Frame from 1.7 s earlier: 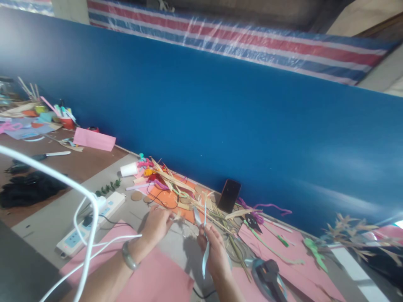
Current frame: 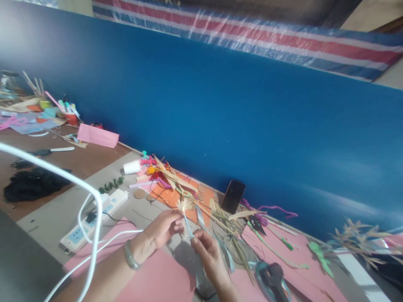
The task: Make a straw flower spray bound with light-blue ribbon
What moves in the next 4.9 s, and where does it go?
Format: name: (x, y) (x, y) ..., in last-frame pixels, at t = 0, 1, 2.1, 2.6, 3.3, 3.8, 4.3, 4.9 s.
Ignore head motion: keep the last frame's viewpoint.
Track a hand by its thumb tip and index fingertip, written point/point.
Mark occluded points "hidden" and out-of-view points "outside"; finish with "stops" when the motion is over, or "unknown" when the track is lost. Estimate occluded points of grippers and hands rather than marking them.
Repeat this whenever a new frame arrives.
light-blue ribbon-wrapped stem: (189, 228) (198, 221) (186, 219) (183, 216) (185, 218) (184, 219) (181, 221) (207, 211)
straw flower: (184, 206) (192, 202) (181, 197) (177, 195) (179, 194) (177, 197) (170, 198) (175, 201)
left hand: (184, 213)/(178, 218) (184, 228)/(178, 236) (192, 221)/(186, 228) (188, 216)/(185, 224) (189, 217)/(187, 225) (192, 221)/(186, 225) (176, 201)/(177, 207) (180, 204)/(176, 213)
right hand: (194, 238)/(195, 244) (200, 231)/(199, 235) (194, 236)/(194, 245) (195, 234)/(194, 247) (194, 235)/(193, 246) (191, 238)/(191, 248) (191, 237)/(193, 248) (209, 227)/(209, 234)

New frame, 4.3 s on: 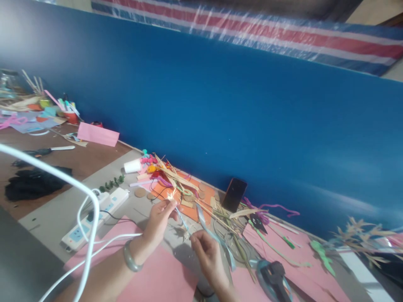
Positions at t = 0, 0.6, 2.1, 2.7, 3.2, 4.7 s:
light-blue ribbon-wrapped stem: (182, 220) (209, 210) (215, 231) (200, 238) (194, 236) (201, 237)
straw flower: (171, 196) (176, 199) (181, 207) (184, 203) (184, 204) (177, 210)
left hand: (177, 200)/(178, 206) (181, 202)/(177, 212) (183, 211)/(184, 218) (184, 213)/(186, 221) (186, 212)/(180, 219) (178, 219)/(170, 224)
right hand: (193, 236)/(194, 247) (210, 226)/(210, 232) (218, 248)/(219, 259) (206, 255)/(208, 263) (200, 251)/(202, 259) (209, 254)/(210, 263)

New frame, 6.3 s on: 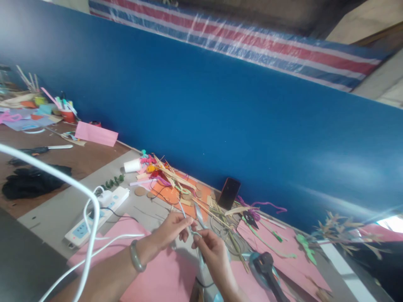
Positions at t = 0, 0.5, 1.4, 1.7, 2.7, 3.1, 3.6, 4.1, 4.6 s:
light-blue ribbon-wrapped stem: (188, 222) (201, 220) (206, 224) (219, 231) (240, 260) (253, 259) (236, 256) (219, 256) (215, 256)
left hand: (195, 216)/(196, 228) (198, 237)/(195, 237) (197, 239)/(198, 241) (204, 239)/(196, 245) (217, 263)/(213, 272) (224, 266)/(220, 279) (206, 266)/(202, 278) (186, 269)/(183, 281) (185, 277)/(182, 289)
right hand: (195, 233)/(194, 241) (205, 227)/(205, 237) (206, 242)/(200, 236) (221, 238)/(219, 246) (230, 257)/(229, 274) (244, 256)/(243, 268) (230, 255)/(228, 270) (214, 258)/(211, 266) (215, 259)/(207, 253)

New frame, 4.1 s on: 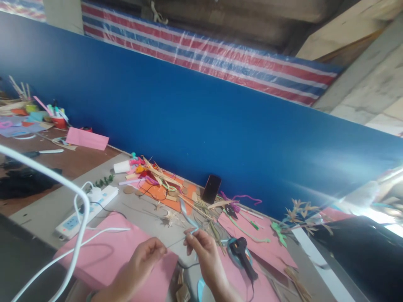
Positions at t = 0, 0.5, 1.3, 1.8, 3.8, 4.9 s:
light-blue ribbon-wrapped stem: (193, 232) (190, 233) (220, 239) hidden hidden hidden
left hand: (165, 246)/(163, 257) (165, 252)/(162, 264) (175, 271)/(171, 277) (159, 261)/(159, 269) (169, 211)/(172, 206) (177, 246)/(173, 249)
right hand: (188, 233)/(186, 241) (189, 235)/(185, 233) (214, 241)/(210, 246) (300, 271)/(300, 274) (246, 256)/(242, 266) (178, 245)/(184, 257)

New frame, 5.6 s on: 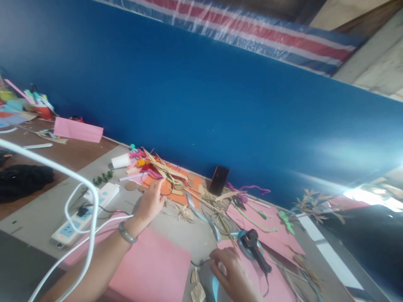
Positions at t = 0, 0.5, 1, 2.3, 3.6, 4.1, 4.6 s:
spiky straw flower: (184, 213) (184, 213) (184, 213) (193, 216) (188, 218) stops
left hand: (163, 193)/(166, 185) (171, 209)/(165, 204) (166, 203)/(164, 206) (170, 204)/(166, 207) (164, 199)/(162, 201) (172, 197)/(168, 202) (173, 200)/(166, 201)
right hand: (212, 261)/(212, 264) (239, 276)/(238, 277) (222, 256)/(221, 256) (200, 209)/(198, 211) (311, 293)/(311, 299) (309, 292)/(306, 296) unknown

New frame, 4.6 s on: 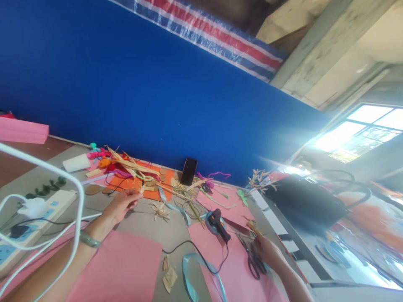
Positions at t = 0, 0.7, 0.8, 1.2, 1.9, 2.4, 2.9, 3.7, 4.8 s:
straw flower: (142, 190) (146, 192) (146, 192) (145, 190) (146, 190) (146, 190) (144, 189) (145, 200) (156, 211)

